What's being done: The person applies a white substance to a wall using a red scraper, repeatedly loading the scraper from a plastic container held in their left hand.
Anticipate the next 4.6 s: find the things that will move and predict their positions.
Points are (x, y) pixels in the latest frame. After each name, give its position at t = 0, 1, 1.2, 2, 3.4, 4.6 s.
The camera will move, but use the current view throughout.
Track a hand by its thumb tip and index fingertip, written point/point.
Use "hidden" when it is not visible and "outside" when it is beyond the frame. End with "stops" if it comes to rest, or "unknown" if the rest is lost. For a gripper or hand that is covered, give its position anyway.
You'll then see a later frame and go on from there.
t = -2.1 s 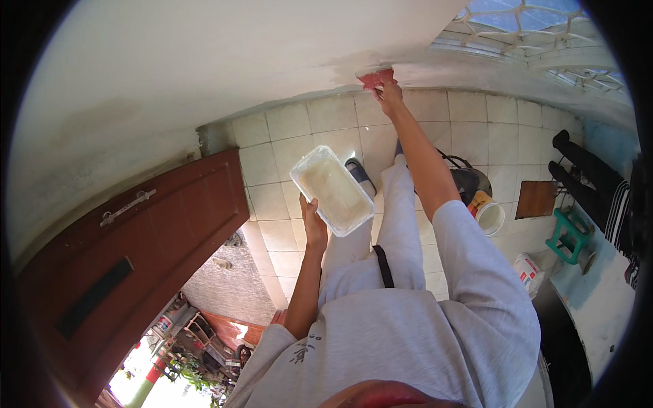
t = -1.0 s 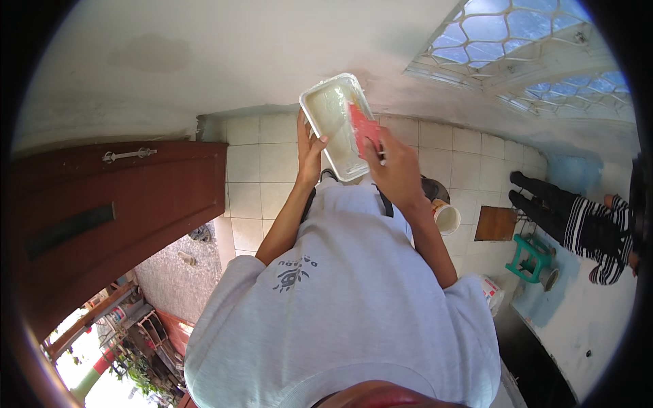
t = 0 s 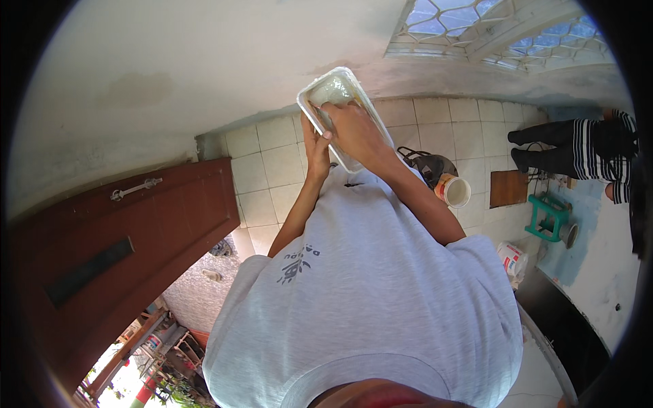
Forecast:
red scraper: (320, 110) (326, 101) (326, 101) (377, 100) (379, 124) (368, 104)
rectangular plastic container: (344, 117) (333, 109) (322, 104) (321, 114) (333, 154) (327, 180)
left hand: (332, 134)/(312, 102) (323, 123)/(303, 96) (313, 118)/(296, 95) (297, 123)/(312, 109) (319, 161)/(314, 152) (319, 183)/(318, 180)
right hand: (333, 122)/(324, 105) (328, 116)/(337, 100) (331, 115)/(338, 98) (394, 94)/(384, 87) (392, 125)/(387, 123) (372, 102)/(371, 101)

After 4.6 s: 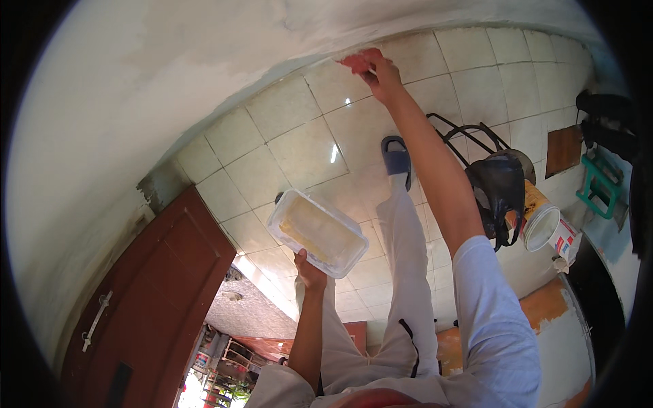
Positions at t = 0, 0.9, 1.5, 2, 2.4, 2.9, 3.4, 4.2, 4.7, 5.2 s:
red scraper: (360, 60) (344, 34) (352, 14) (365, 48) (342, 29) (356, 35) (385, 27) (336, 26) (365, 55) (343, 18)
rectangular plastic container: (317, 233) (300, 246) (312, 245) (296, 247) (296, 250) stops
left hand: (302, 251)/(303, 231) (280, 263)/(284, 242) (288, 266)/(291, 242) (275, 268)/(279, 242) (274, 271)/(276, 244) (277, 274)/(279, 246) stops
right hand: (366, 55)/(363, 53) (344, 30)/(348, 28) (361, 13)/(356, 13) (368, 45)/(371, 41) (348, 30)/(350, 27) (367, 34)/(366, 30) (393, 28)/(397, 23) (347, 20)/(349, 18) (370, 48)/(372, 46) (360, 22)/(354, 18)

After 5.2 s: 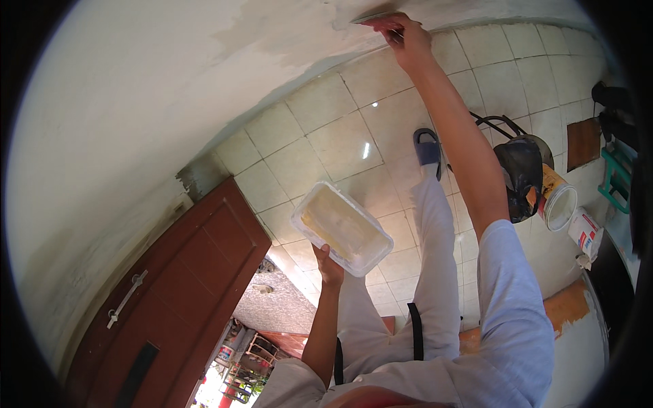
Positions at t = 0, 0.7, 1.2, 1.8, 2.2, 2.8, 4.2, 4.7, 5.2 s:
red scraper: (380, 20) (383, 37) (398, 41) (374, 22) (395, 50) (376, 35) (395, 14) (367, 28) (417, 45)
left hand: (323, 247)/(322, 226) (324, 243)/(319, 224) (320, 243)/(319, 222) (323, 238)/(320, 219) (322, 237)/(321, 220) (318, 241)/(314, 220) stops
right hand: (395, 24)/(389, 20) (385, 41)/(390, 34) (405, 41)/(403, 38) (390, 24)/(382, 23) (397, 47)/(399, 45) (389, 36)/(388, 34) (409, 19)/(405, 16) (381, 29)/(381, 26) (425, 46)/(426, 42)

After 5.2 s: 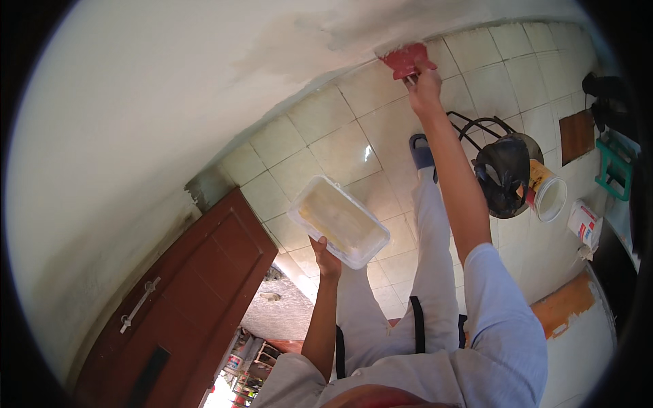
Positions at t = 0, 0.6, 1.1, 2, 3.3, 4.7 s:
red scraper: (405, 59) (373, 46) (382, 60) (385, 62) (375, 61) (399, 32)
rectangular plastic container: (339, 221) (348, 216) (348, 214) (345, 204) (339, 213) (340, 217)
left hand: (322, 239)/(318, 220) (334, 231)/(330, 216) (334, 227)/(331, 213) (331, 217)/(327, 205) (323, 227)/(322, 213) (324, 238)/(315, 213)
right hand: (412, 59)/(413, 56) (380, 40)/(380, 40) (387, 60)/(389, 57) (393, 60)/(391, 57) (381, 62)/(380, 58) (417, 36)/(411, 31)

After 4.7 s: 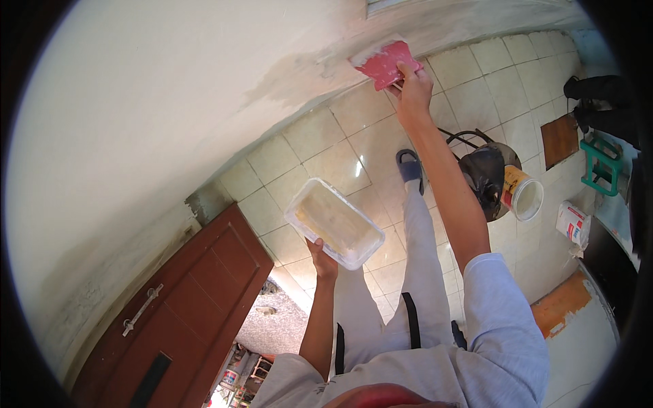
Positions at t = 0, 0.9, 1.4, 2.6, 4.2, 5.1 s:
red scraper: (385, 62) (369, 66) (376, 57) (356, 77) (340, 71) (378, 65)
rectangular plastic container: (335, 223) (328, 232) (323, 233) (332, 226) (324, 233) (329, 235)
left hand: (320, 241)/(312, 220) (312, 249)/(304, 227) (307, 251)/(303, 229) (314, 240)/(312, 223) (308, 250)/(306, 230) (313, 254)/(306, 230)
right hand: (399, 65)/(395, 60) (380, 65)/(374, 61) (394, 58)/(389, 56) (367, 79)/(363, 74) (356, 70)/(352, 68) (385, 64)/(384, 63)

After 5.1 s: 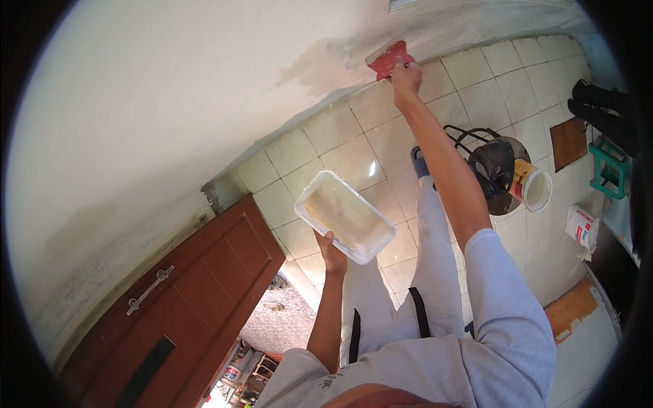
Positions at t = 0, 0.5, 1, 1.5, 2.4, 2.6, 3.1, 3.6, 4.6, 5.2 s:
red scraper: (390, 59) (389, 61) (386, 59) (358, 83) (324, 66) (326, 73) (306, 89) (330, 65) (355, 69) (353, 81)
rectangular plastic container: (345, 216) (335, 217) (341, 217) (335, 219) (332, 226) (335, 225) (331, 224) (332, 223) (331, 220) (331, 218)
left hand: (330, 233)/(322, 212) (321, 235)/(314, 214) (327, 233)/(318, 213) (319, 236)/(313, 217) (318, 242)/(313, 223) (320, 239)/(317, 221) (317, 238)/(315, 221) (317, 238)/(315, 219) (317, 235)/(311, 218) (316, 232)/(314, 214)
right hand: (396, 58)/(395, 58) (403, 59)/(395, 58) (404, 63)/(399, 63) (358, 81)/(360, 85) (325, 64)/(323, 69) (335, 81)/(330, 83) (307, 91)/(311, 95) (332, 68)/(330, 67) (354, 71)/(352, 72) (350, 74)/(348, 80)

